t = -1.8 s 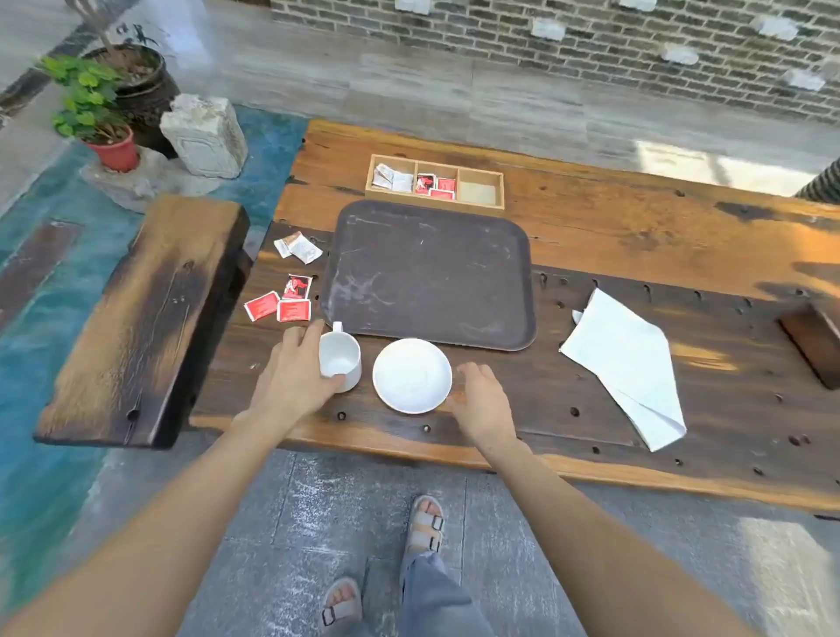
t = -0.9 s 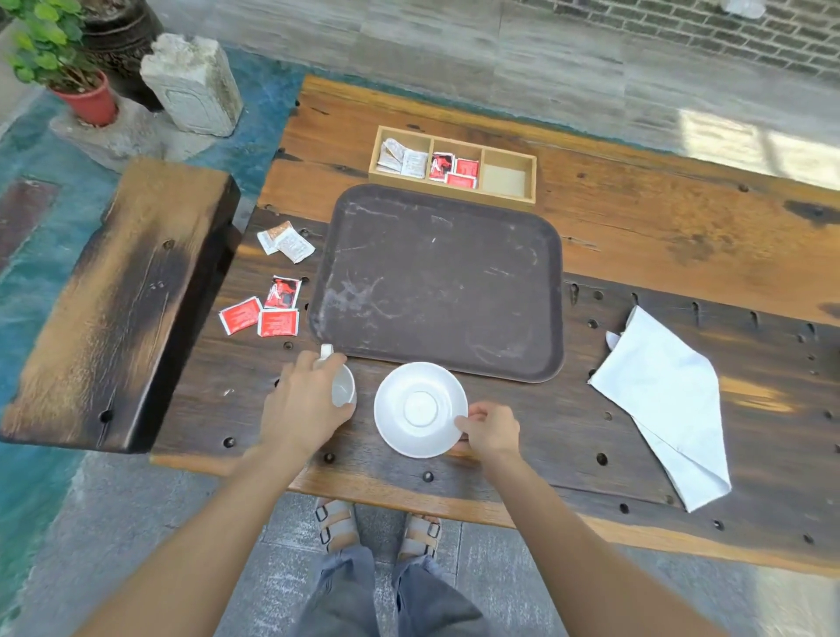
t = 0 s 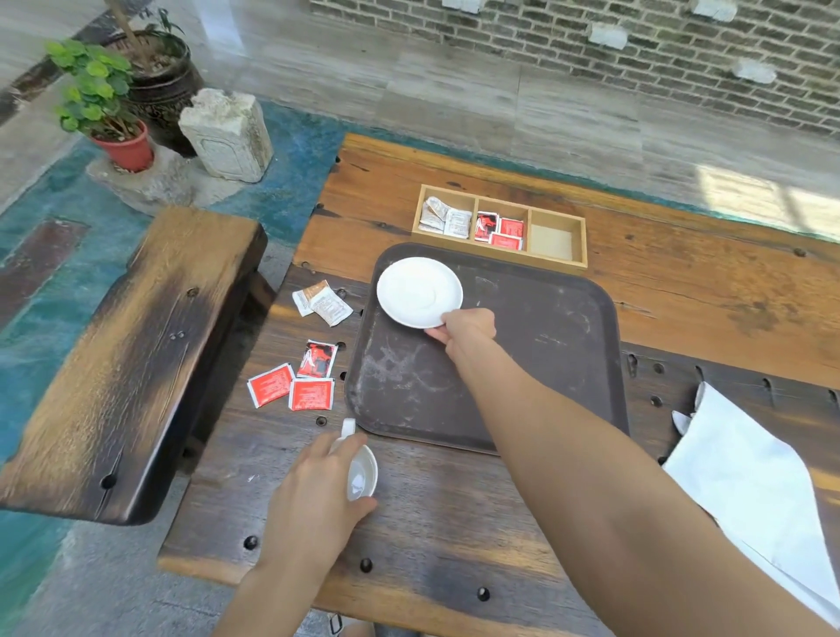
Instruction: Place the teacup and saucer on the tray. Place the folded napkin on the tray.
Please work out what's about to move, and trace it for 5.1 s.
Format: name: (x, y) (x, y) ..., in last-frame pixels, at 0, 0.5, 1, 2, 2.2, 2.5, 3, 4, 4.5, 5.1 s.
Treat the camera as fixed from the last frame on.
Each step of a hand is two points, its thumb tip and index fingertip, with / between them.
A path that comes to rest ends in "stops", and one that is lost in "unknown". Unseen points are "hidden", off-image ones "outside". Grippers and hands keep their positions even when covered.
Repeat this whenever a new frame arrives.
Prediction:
white teacup: (358, 470) (357, 470) (354, 469) (449, 316) (455, 300) (443, 279) (427, 276) stops
left hand: (378, 494)/(369, 430) (375, 495)/(369, 428) (379, 519)/(343, 410) (380, 486)/(358, 405) (412, 411)/(404, 334) (421, 436)/(421, 362) (421, 436)/(422, 362) (422, 435)/(421, 362) (528, 469)/(544, 392) (684, 497)/(727, 473)
right hand: (442, 328)/(451, 318) (445, 327)/(452, 319) (392, 424)/(362, 405) (490, 321)/(480, 323) (496, 305)/(484, 306) (484, 283)/(472, 285) (465, 282)/(457, 277) (488, 335)/(479, 305) (654, 467)/(672, 428) (819, 593)/(812, 578)

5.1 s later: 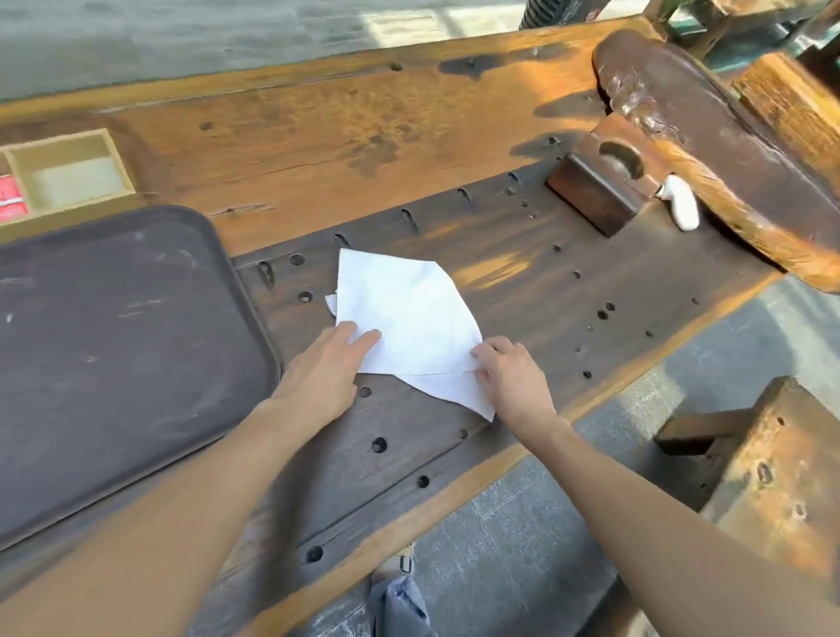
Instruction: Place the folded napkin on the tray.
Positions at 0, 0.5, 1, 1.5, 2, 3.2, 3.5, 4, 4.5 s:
white cloth napkin: (409, 323) (431, 301) (462, 203) outside outside outside (70, 362) (127, 357) (146, 366)
left hand: (344, 381)/(372, 330) (344, 336)/(359, 330) (279, 105)/(272, 96) outside unknown
right hand: (488, 373)/(483, 364) (512, 309)/(496, 299) (568, 139)/(563, 145) outside outside (223, 258)/(210, 257) (300, 358)/(285, 358) (296, 342)/(307, 336) (275, 372)/(293, 371)

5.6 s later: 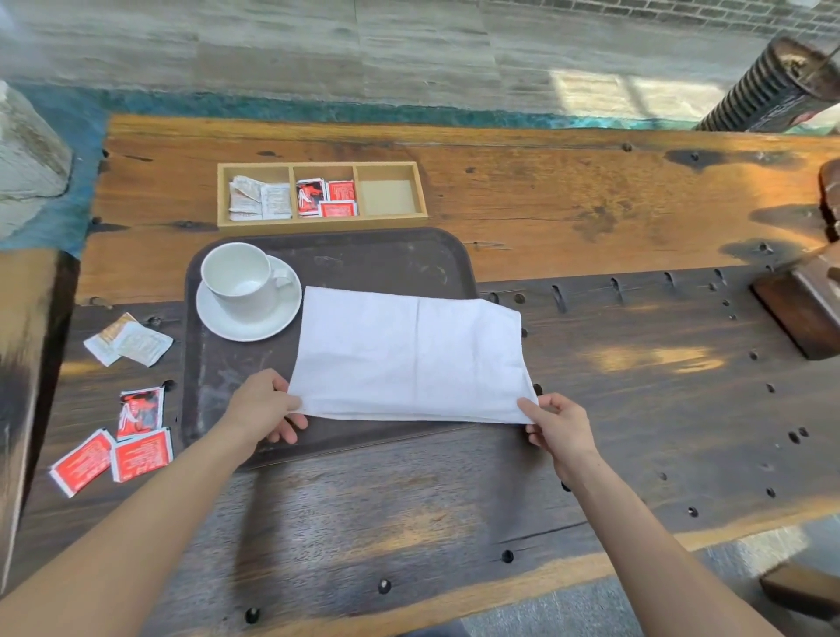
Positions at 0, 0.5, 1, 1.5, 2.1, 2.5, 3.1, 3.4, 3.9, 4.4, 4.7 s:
white cloth napkin: (412, 357) (413, 366) (420, 367) (429, 362) (352, 363) (355, 364) (365, 361) (373, 358) (383, 349) stops
left hand: (292, 408)/(285, 398) (292, 365)/(285, 355) (388, 321)/(402, 303) (420, 353)/(425, 339) (342, 382)/(326, 348) (306, 379)/(315, 334) (315, 405)/(298, 401) (329, 319)/(343, 266) (349, 317)/(350, 311) (348, 323)/(334, 318) (355, 336)/(347, 336)
right hand: (520, 402)/(532, 410) (540, 385)/(546, 390) (504, 352)/(525, 374) (507, 353)/(504, 349) (368, 302)/(371, 301) (396, 322)/(393, 309) (414, 310)/(419, 301) (428, 303)/(415, 291) (429, 315)/(436, 302) (457, 333)/(475, 339) (431, 374)/(445, 377)

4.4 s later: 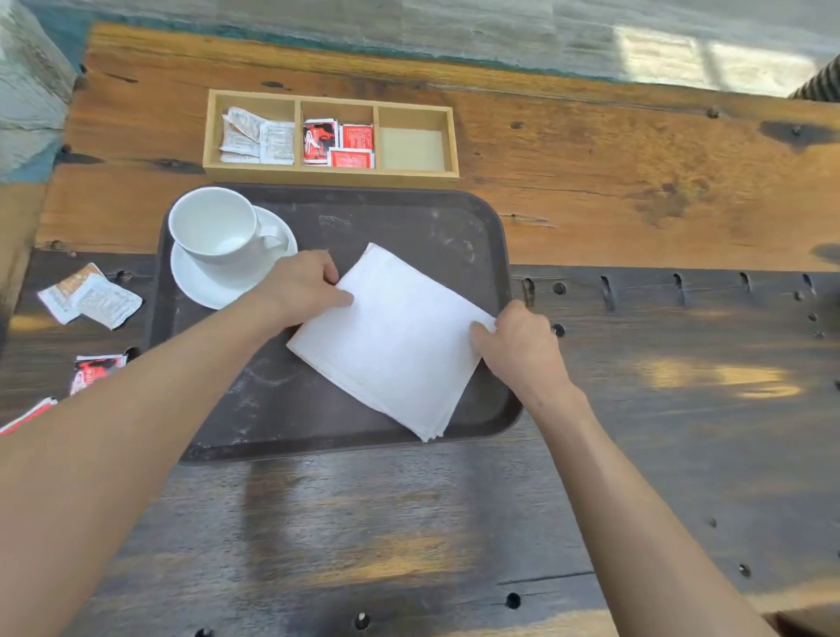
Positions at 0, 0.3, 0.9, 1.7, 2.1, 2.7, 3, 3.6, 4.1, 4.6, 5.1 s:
white cloth napkin: (394, 339) (390, 341) (388, 341) (386, 327) (385, 332) (412, 349) (414, 342) (334, 369) (344, 366) (372, 364) (446, 275)
left hand: (349, 300)/(333, 292) (355, 317)/(347, 315) (317, 348)/(318, 340) (310, 319)/(302, 311) (311, 335)/(321, 304) (335, 377)/(378, 350) (385, 391)/(401, 352) (249, 330)/(256, 304) (326, 371)/(316, 354) (353, 362)/(347, 349) (405, 277)/(397, 258)
right hand: (480, 325)/(501, 333) (443, 371)/(460, 377) (447, 349)/(468, 360) (455, 340)/(481, 319) (448, 354)/(449, 328) (453, 323)/(471, 292) (450, 304)/(462, 291) (338, 356)/(349, 312) (380, 358)/(391, 356) (398, 345)/(420, 355) (480, 272)/(488, 244)

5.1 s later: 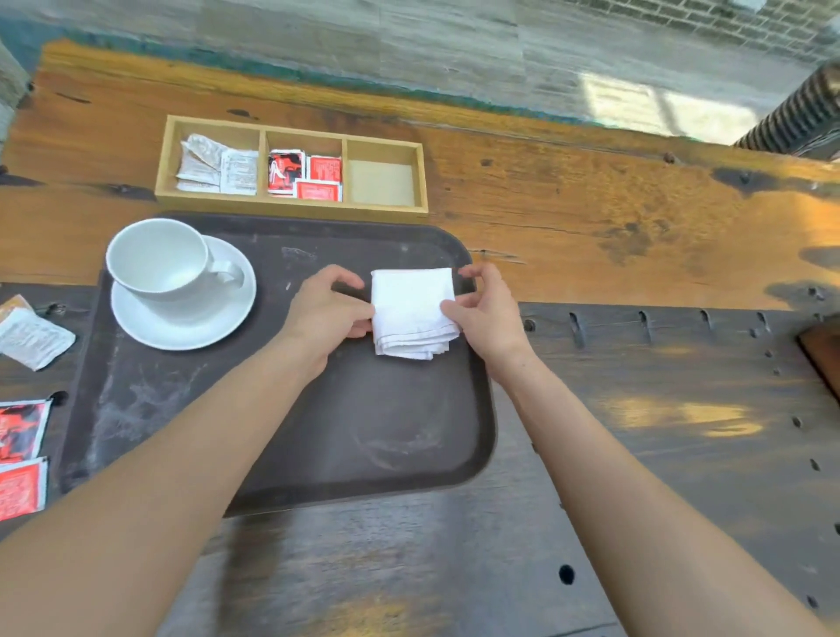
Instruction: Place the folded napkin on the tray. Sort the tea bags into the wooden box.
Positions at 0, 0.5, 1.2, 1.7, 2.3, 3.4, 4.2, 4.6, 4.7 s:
white cloth napkin: (413, 313) (420, 275) stops
red tea bags: (20, 460) (20, 460) (20, 460) (20, 460) (20, 460) (20, 460) outside outside outside
left hand: (370, 314)/(362, 294) (396, 276)/(395, 262) (391, 301)/(394, 254) (243, 347)/(268, 283) (129, 306)/(139, 219) outside outside outside outside
right hand: (448, 310)/(457, 281) (453, 276)/(449, 263) (432, 290)/(438, 251) (309, 306)/(318, 249) (186, 319)/(211, 240) (18, 398)/outside (32, 439)/(33, 401) (14, 441)/(6, 425) outside

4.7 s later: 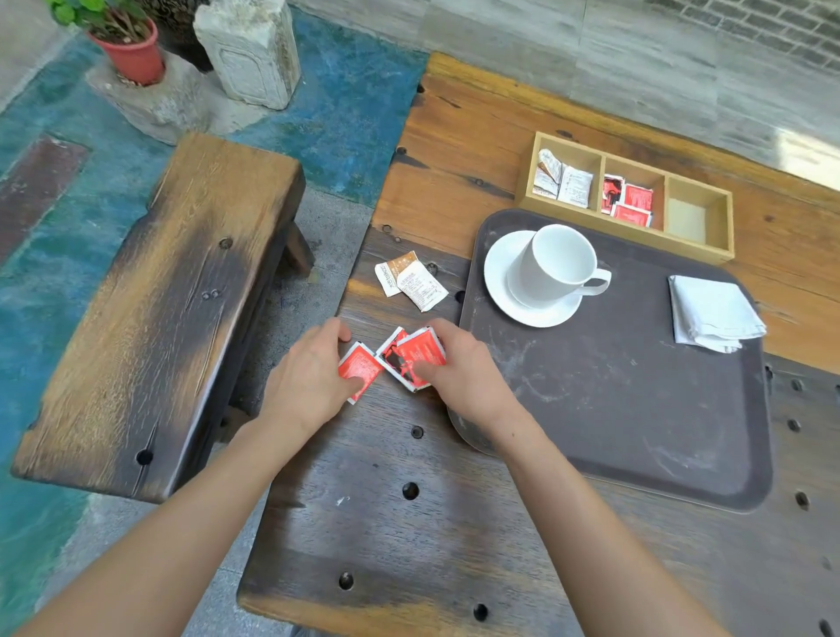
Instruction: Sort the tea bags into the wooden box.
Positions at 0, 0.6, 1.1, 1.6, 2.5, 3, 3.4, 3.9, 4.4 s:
red tea bags: (391, 363) (353, 366) (345, 373) (452, 386) (616, 368) (714, 242) (646, 186) (632, 186) (625, 192)
white and brown tea bags: (411, 280) (411, 280) (411, 280) (425, 285) (434, 257) (554, 184) (553, 182) (577, 169) (577, 174)
left hand: (365, 380)/(347, 343) (319, 370)/(317, 341) (310, 333)/(319, 311) (429, 280)/(398, 244) (444, 258)/(427, 236) (566, 187)/(555, 160) (561, 183)/(550, 163) (589, 168)/(573, 149) (576, 201)/(559, 203)
right hand: (422, 368)/(428, 360) (354, 369)/(388, 336) (368, 386)/(375, 347) (449, 385)/(459, 388) (621, 377)/(615, 356) (725, 249)/(719, 238) (664, 171)/(649, 180) (643, 201)/(630, 187) (662, 219)/(640, 209)

